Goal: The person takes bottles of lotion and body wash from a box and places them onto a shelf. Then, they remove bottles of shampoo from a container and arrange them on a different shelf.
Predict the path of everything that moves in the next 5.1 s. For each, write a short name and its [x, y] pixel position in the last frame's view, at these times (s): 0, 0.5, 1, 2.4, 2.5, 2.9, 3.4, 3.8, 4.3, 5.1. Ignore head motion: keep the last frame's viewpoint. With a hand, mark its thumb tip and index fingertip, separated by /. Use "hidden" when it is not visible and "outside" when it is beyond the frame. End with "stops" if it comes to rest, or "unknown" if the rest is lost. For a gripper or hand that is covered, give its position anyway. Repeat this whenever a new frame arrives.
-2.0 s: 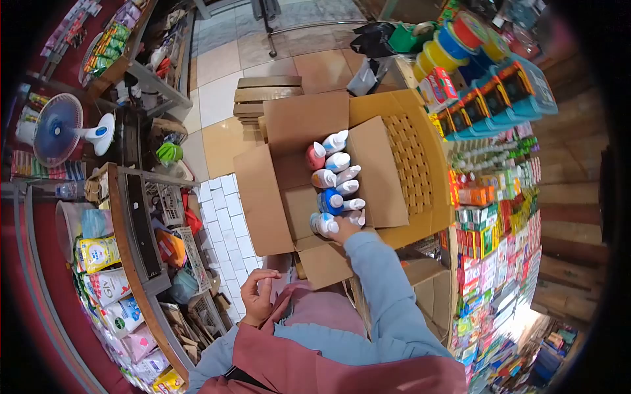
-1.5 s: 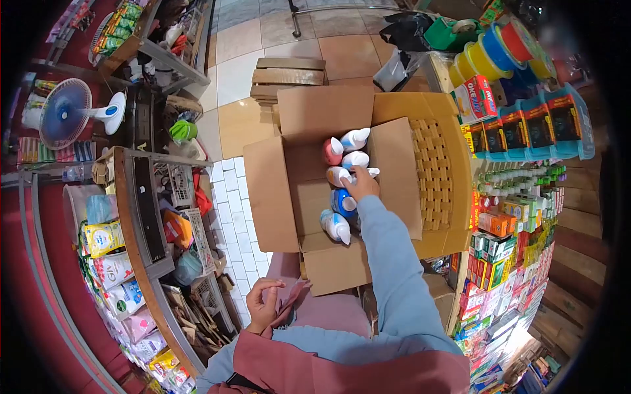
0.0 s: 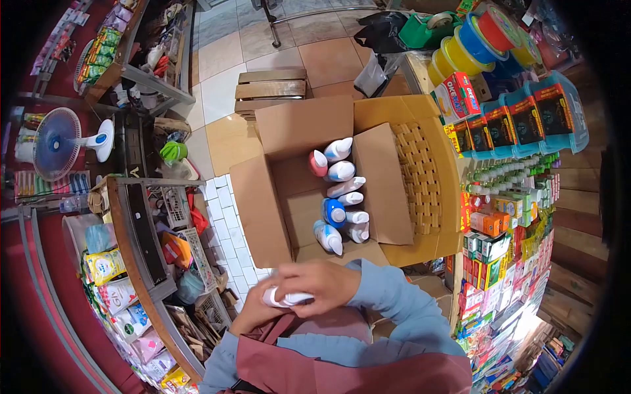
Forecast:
white Lovely pump bottle with orange honey label: [284, 297] [282, 307] [275, 317] outside outside outside outside outside outside hidden
white Lovely pump bottle with brown label: [344, 187] [344, 187] [336, 189] outside outside outside hidden hidden hidden hidden
left hand: [297, 308]/[285, 273] [291, 316]/[280, 301] [282, 327]/[273, 312] outside outside outside outside outside outside unknown
right hand: [297, 308]/[281, 299] [338, 167]/[346, 158] [351, 189]/[350, 179] outside outside outside unknown

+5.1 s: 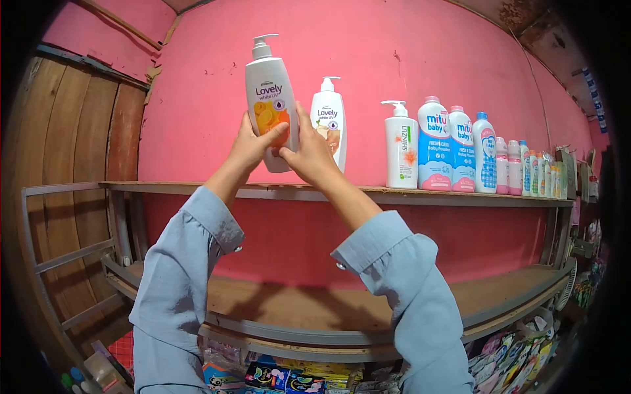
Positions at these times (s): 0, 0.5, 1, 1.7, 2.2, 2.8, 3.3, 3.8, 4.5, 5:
white Lovely pump bottle with orange honey label: [271, 110] [278, 136] [289, 140] stops
white Lovely pump bottle with brown label: [328, 128] [326, 137] [324, 140] stops
left hand: [286, 122]/[266, 113] [289, 141]/[273, 134] [299, 146]/[283, 136] [296, 156]/[265, 137] [371, 329]/[369, 263] unknown
right hand: [278, 149]/[300, 101] [324, 167]/[357, 122] [323, 167]/[348, 124] [320, 170]/[344, 131] [413, 359]/[439, 312] unknown

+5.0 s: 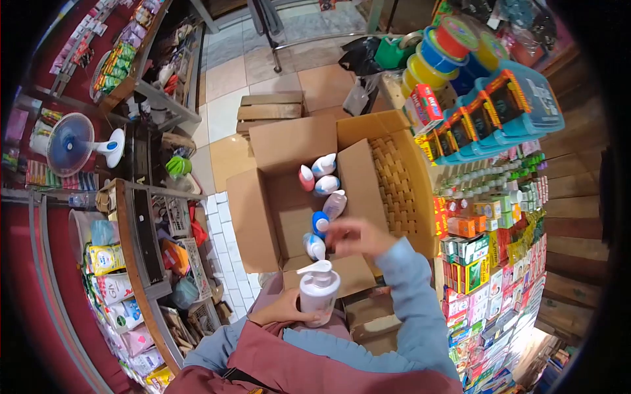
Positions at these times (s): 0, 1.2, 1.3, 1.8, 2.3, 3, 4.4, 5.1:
white Shinzui pump bottle: [318, 294] [222, 363] [206, 381] outside outside hidden hidden hidden
white Lovely pump bottle with brown label: [334, 205] [240, 313] [189, 374] outside outside hidden outside outside
left hand: [318, 323]/[321, 289] [223, 380]/[225, 355] outside/[211, 372] outside outside unknown
right hand: [336, 248]/[325, 232] [258, 318]/[265, 321] outside outside outside unknown

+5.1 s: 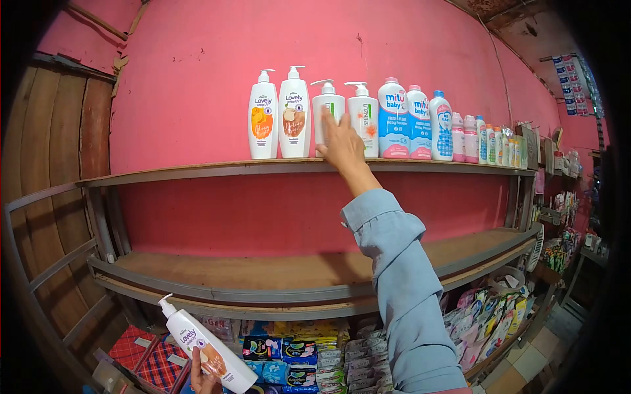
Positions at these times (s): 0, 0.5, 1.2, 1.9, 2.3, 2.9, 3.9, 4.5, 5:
white Lovely pump bottle with brown label: [209, 349] [210, 348] [202, 330] [214, 108] [226, 123] stops
left hand: [212, 374]/[196, 347] [215, 372]/[194, 345] [213, 358]/[192, 330] [223, 119]/[219, 103] [230, 133]/[223, 119] [228, 135]/[219, 120] [226, 138]/[207, 108] stops
right hand: [320, 148]/[326, 109] [323, 147]/[322, 116] [287, 107]/[298, 82] [298, 83]/[304, 60] [291, 88]/[303, 60] [291, 97]/[296, 62] [298, 91]/[301, 61] [246, 95]/[260, 63] [254, 88]/[265, 66]

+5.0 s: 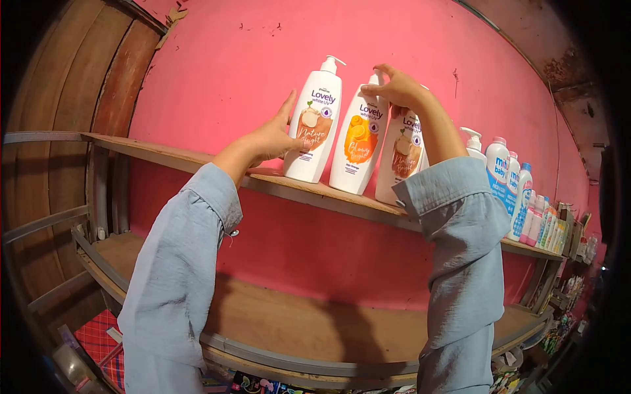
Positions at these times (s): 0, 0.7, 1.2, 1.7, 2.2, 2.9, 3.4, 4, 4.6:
left hand: [311, 146]/[293, 93] [313, 148]/[293, 95] [313, 148]/[296, 92] [314, 150]/[298, 93] [303, 164]/[295, 108] [304, 165]/[294, 108] [317, 149]/[309, 81] unknown
right hand: [363, 91]/[377, 69] [363, 88]/[372, 67] [366, 91]/[376, 70] [366, 94]/[379, 66] [353, 176]/[352, 165] [360, 179]/[361, 168] [471, 339]/[478, 326] unknown

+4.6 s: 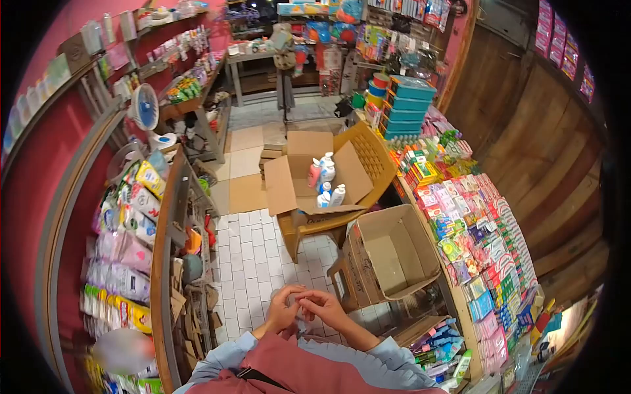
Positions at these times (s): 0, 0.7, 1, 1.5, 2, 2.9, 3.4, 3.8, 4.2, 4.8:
white Lovely pump bottle with orange honey label: [337, 196] [337, 196] [337, 196] [336, 194] [338, 152] [289, 181] [274, 193] [249, 202] [213, 328] outside
pink Zen pump bottle: [314, 174] [314, 174] [314, 174] [314, 174] [314, 174] [312, 173] [307, 152] [268, 163] [197, 297] outside
left hand: [302, 298]/[304, 291] [262, 211]/[264, 209] [264, 195]/[266, 194] [302, 177]/[303, 177] [311, 166]/[309, 162] [285, 164]/[293, 182] [273, 181]/[281, 192] [249, 197]/[242, 186] [230, 348]/[211, 328] outside
right hand: [302, 302]/[296, 299] [304, 205]/[307, 195] [338, 178]/[343, 173] [340, 193]/[341, 189] [344, 150]/[342, 145] [309, 166]/[314, 160] [309, 141]/[306, 133] [260, 128]/[251, 121] [141, 303]/[130, 302] outside

